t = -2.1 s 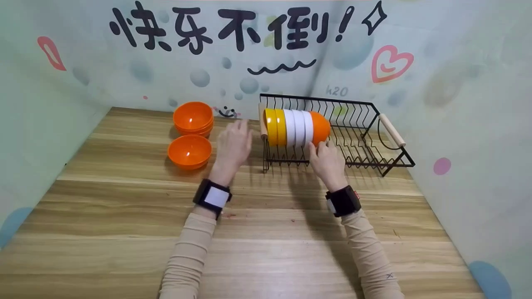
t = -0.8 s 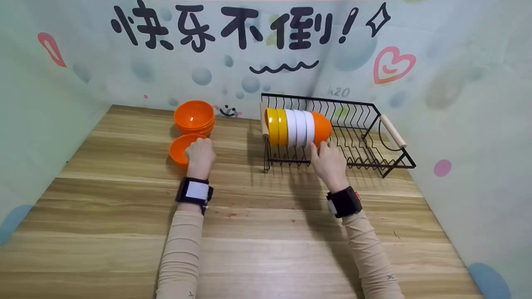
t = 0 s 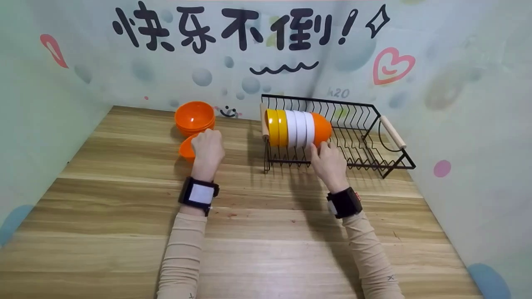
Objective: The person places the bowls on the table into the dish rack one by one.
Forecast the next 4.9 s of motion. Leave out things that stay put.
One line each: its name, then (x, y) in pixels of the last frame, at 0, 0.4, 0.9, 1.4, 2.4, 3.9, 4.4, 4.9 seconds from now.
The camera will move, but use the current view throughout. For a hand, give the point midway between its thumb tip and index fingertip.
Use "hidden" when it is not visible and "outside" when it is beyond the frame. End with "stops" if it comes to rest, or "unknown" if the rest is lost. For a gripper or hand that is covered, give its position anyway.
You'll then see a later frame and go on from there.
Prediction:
orange bowl: (194, 147) (224, 127) (272, 125) (300, 137) (316, 138) (346, 122) (343, 117) (332, 122)
left hand: (215, 138) (232, 136) (274, 142) (299, 152) (297, 147) (292, 160) stops
right hand: (314, 144) (313, 140) (313, 128) (318, 122) (330, 118) (359, 103) (345, 95) (331, 100)

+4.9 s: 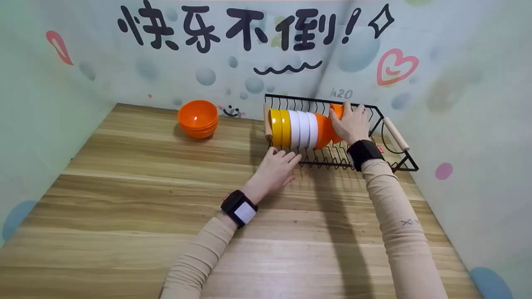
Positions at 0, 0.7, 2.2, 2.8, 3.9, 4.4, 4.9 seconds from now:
orange bowl: (338, 122) (331, 130) (330, 131) (332, 130) stops
orange bowl: (199, 130) (199, 130) (199, 130) (199, 130) (199, 130) (199, 130) (187, 126)
left hand: (297, 160) (298, 159) (297, 159) (298, 160) (299, 153) (239, 110) (211, 118)
right hand: (336, 101) (327, 108) (329, 110) (333, 123) (327, 140) stops

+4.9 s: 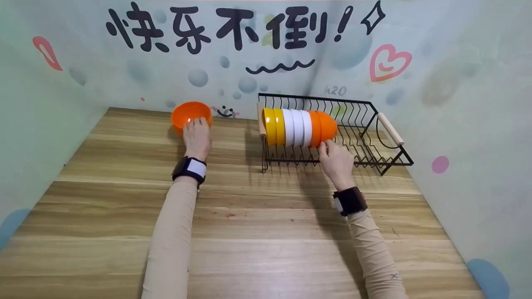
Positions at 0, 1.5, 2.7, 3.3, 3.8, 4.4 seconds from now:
orange bowl: (191, 115) (215, 136) (256, 121) (292, 140) (301, 144) (326, 136)
orange bowl: (180, 129) (232, 144) (220, 145) stops
orange bowl: hidden (232, 149) (221, 161) stops
left hand: (204, 120) (226, 143) (261, 137) (290, 157) (297, 160) (283, 154)
right hand: (322, 142) (322, 142) (320, 131) (307, 127) (313, 130) (341, 123)

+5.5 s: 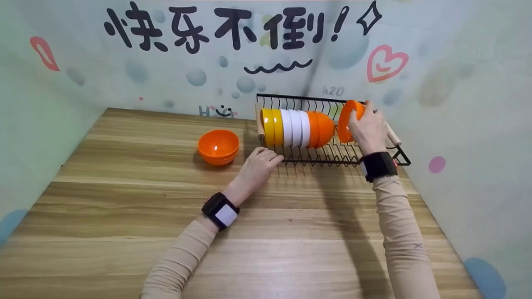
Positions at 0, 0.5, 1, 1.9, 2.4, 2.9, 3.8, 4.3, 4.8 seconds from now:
orange bowl: (350, 120) (337, 125) stops
orange bowl: (218, 144) (218, 144) (218, 144) (218, 144) (218, 144) (218, 144) (220, 143) (219, 142) (224, 131)
left hand: (276, 154) (276, 153) (276, 152) (278, 154) (277, 154) (277, 150) (232, 156) (228, 154) (232, 142)
right hand: (360, 98) (335, 102) (329, 107) (332, 103) (331, 121) (323, 134) stops

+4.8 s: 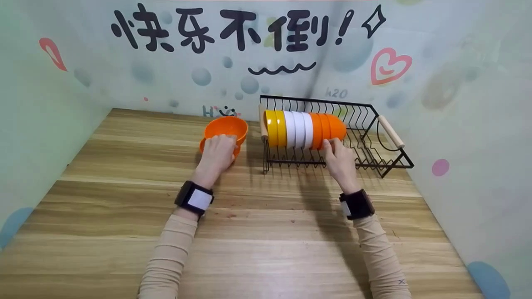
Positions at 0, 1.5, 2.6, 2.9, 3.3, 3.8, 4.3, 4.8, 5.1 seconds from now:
orange bowl: (226, 130) (298, 145) (338, 134) (353, 131) (364, 122) (356, 115) (347, 122) (339, 130) (339, 130)
left hand: (232, 141) (285, 155) (274, 155) (271, 152) stops
right hand: (324, 137) (311, 132) (355, 122) (371, 121) (380, 110) (365, 97) (349, 102) (339, 108) (339, 109)

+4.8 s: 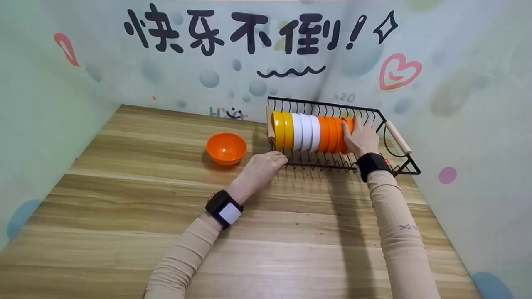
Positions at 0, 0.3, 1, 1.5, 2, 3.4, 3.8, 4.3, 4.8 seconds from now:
orange bowl: (226, 149) (226, 149) (226, 149) (226, 149) (226, 149) (226, 145) (230, 141) (254, 118) (292, 135)
left hand: (280, 156) (279, 156) (279, 156) (280, 156) (280, 156) (233, 154) (237, 149) (253, 135) (280, 149)
right hand: (348, 113) (348, 114) (347, 116) (349, 120) (340, 147) (337, 151) (335, 150) (328, 142) (318, 140)

